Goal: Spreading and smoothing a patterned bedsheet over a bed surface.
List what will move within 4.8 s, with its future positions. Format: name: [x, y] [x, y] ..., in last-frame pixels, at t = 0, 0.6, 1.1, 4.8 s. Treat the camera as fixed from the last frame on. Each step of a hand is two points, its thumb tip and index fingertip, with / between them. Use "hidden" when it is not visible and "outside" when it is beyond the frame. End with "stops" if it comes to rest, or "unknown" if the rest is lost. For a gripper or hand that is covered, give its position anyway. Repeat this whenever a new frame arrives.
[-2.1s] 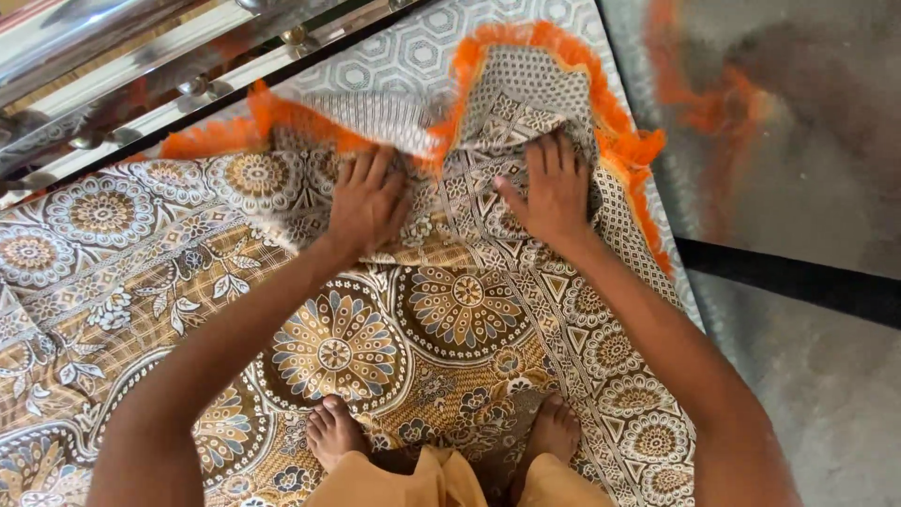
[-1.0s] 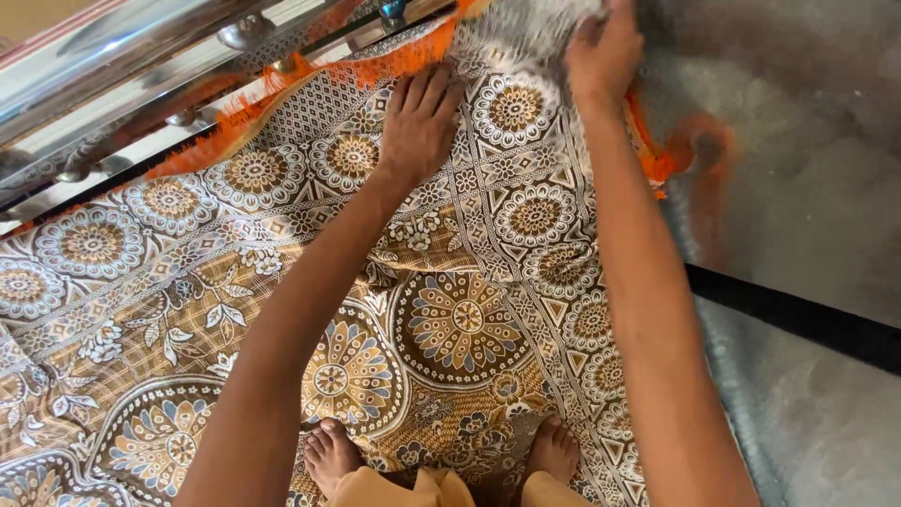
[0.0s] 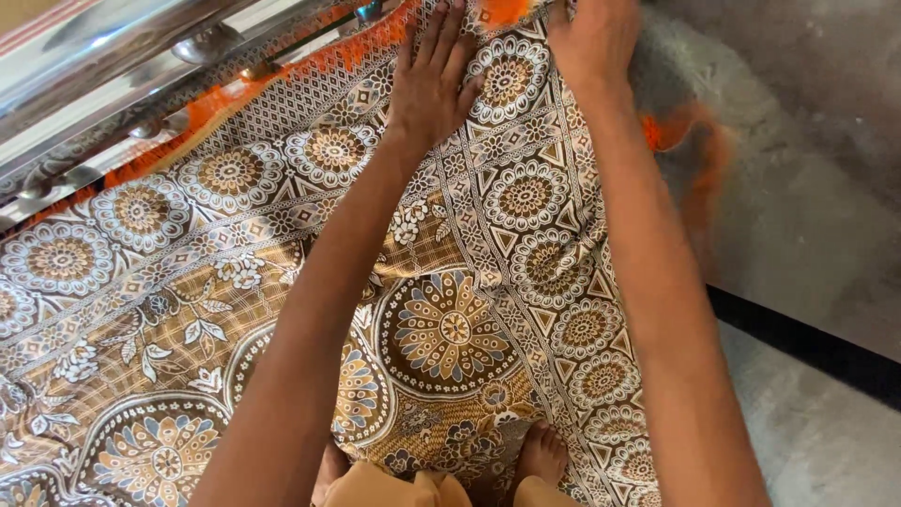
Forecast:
left hand: [481, 74]/[473, 38] [480, 101]/[458, 54] [489, 73]/[482, 23] [470, 34]/[444, 38]

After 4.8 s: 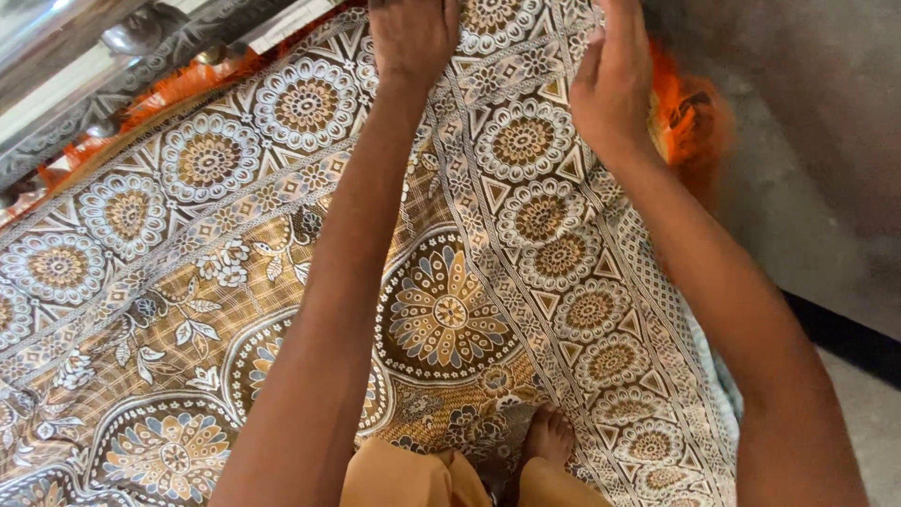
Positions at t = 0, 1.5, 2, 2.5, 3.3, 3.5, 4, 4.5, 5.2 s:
brown patterned bedsheet with orange fringe: [387, 282] [434, 275] [456, 270] [401, 273] [362, 278] [417, 282] [433, 296] [438, 294] [447, 302]
right hand: [591, 40]/outside [568, 81]/[608, 90] [552, 108]/[616, 72] [548, 105]/[609, 74] [614, 154]/[643, 106] [664, 212]/[668, 181] [666, 269]/[677, 259] [728, 308]/[741, 316] [651, 267]/[693, 236]

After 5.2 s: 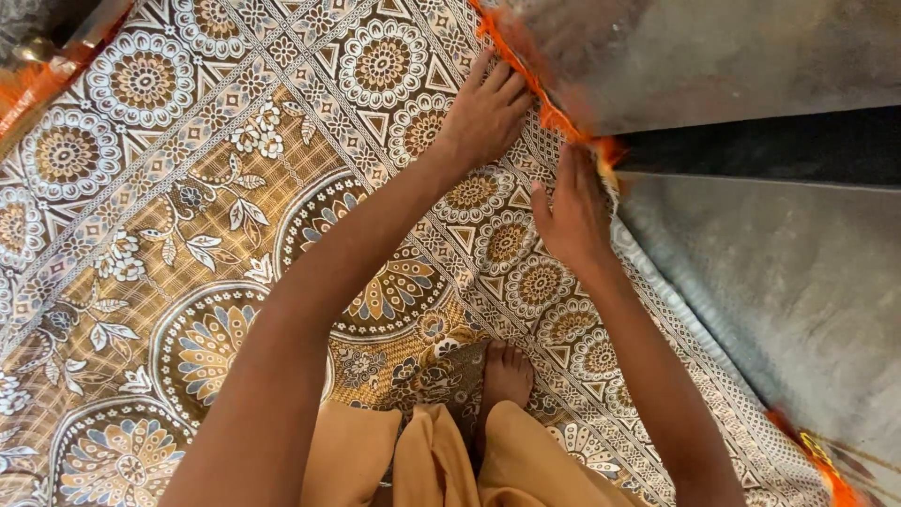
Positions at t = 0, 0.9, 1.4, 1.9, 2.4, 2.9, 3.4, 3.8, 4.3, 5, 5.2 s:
brown patterned bedsheet with orange fringe: [359, 268] [366, 270] [373, 276] [312, 280] [286, 292] [270, 290] [231, 306] [218, 306] [247, 303] [256, 310] [248, 314]
left hand: [526, 121]/[527, 88] [497, 64]/[479, 34] [481, 55]/[466, 28] [303, 59]/[273, 12] [100, 86]/[69, 48] [70, 153]/[70, 145] [58, 151]/[66, 161] [11, 151]/[12, 138] [45, 140]/[74, 168] [27, 194]/[52, 216] [25, 202]/[47, 209]
right hand: [537, 182]/[568, 142] [524, 164]/[570, 139] [502, 168]/[549, 157] [505, 164]/[547, 154] [493, 169]/[521, 138] [438, 146]/[446, 114] [249, 142]/[226, 101] [203, 155]/[186, 108] [149, 92]/[119, 16] [182, 50]/[181, 39] [186, 39]/[162, 12]

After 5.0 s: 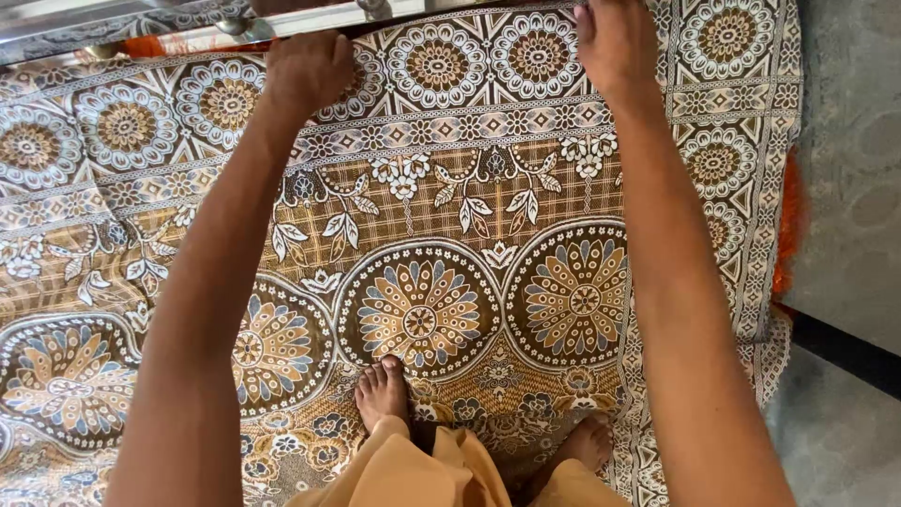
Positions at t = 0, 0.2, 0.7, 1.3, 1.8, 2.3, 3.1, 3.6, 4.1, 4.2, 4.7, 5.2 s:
brown patterned bedsheet with orange fringe: [443, 268] [445, 270] [441, 271] [443, 262] [450, 262] [452, 262] [468, 261] [468, 261] [468, 264] [466, 264] stops
left hand: [346, 40]/[331, 66] [343, 48]/[339, 60] [356, 31]/[328, 51] [478, 80]/[475, 23] [481, 45]/[460, 4] [414, 38]/[413, 11] [594, 111]/[599, 54] [461, 77]/[454, 14] [434, 71]/[434, 20] [446, 71]/[451, 23] [426, 28]/[398, 18] [415, 15]/[382, 7]
right hand: [572, 23]/[577, 13] [601, 24]/outside [634, 54]/[648, 27] [625, 57]/[648, 25] [649, 77]/[693, 31] [744, 131]/[795, 104] [615, 126]/[662, 92] [708, 194]/[773, 167] [736, 204]/[793, 185] [729, 199]/[783, 181] [680, 173]/[721, 145] [680, 174]/[721, 145]

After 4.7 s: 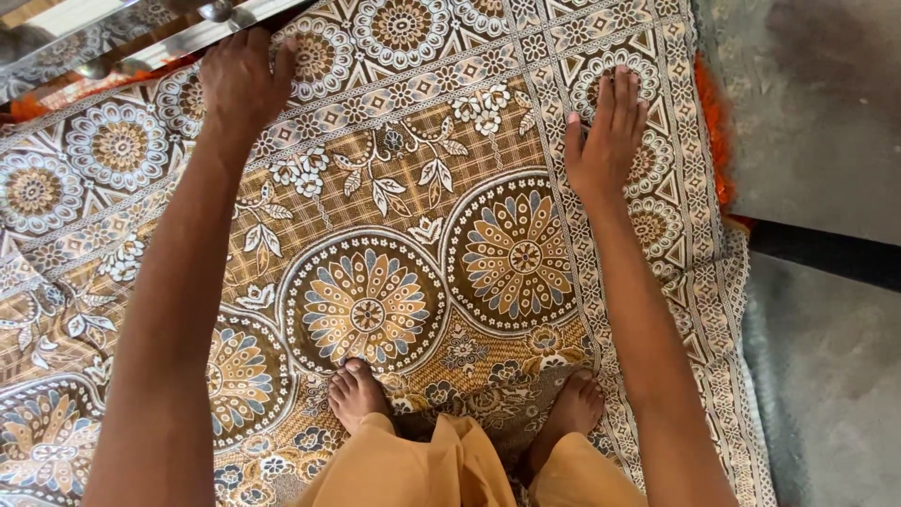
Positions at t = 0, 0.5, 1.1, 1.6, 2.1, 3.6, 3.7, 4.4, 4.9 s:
brown patterned bedsheet with orange fringe: [391, 256] [391, 256] [393, 253] [403, 248] [412, 243] [420, 255] [416, 254] [410, 239] [419, 208]
left hand: [286, 39]/[263, 37] [276, 30]/[250, 32] [331, 76]/[343, 42] [466, 102]/[451, 45] [467, 102]/[452, 46] [467, 104]/[453, 47] [466, 105]/[451, 46] [462, 102]/[448, 48] [457, 98]/[439, 46]
right hand: [575, 113]/[607, 75] [577, 114]/[607, 76] [576, 112]/[608, 74] [621, 115]/[674, 89] [648, 107]/[709, 88] [644, 160]/[668, 140] [592, 158]/[606, 131] [540, 98]/[596, 36] [569, 61]/[624, 5]

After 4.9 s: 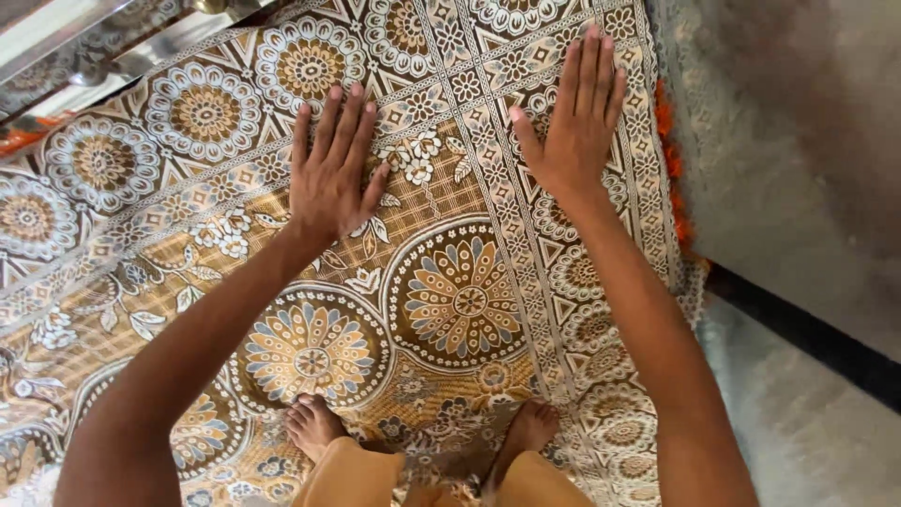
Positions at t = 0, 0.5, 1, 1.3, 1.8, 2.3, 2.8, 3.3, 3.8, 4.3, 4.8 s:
brown patterned bedsheet with orange fringe: [352, 282] [370, 304] [381, 316] [375, 326] [379, 340] [385, 372] [383, 399] [401, 411] [431, 426] [446, 448] [460, 442]
right hand: [515, 107]/[577, 42] [515, 109]/[575, 44] [520, 111]/[575, 54] [523, 111]/[574, 58] [545, 200]/[602, 165] [559, 277]/[616, 251] [538, 305]/[606, 266] [534, 323]/[606, 267] [534, 323]/[597, 270] [603, 363]/[638, 333] [685, 366]/[688, 357]

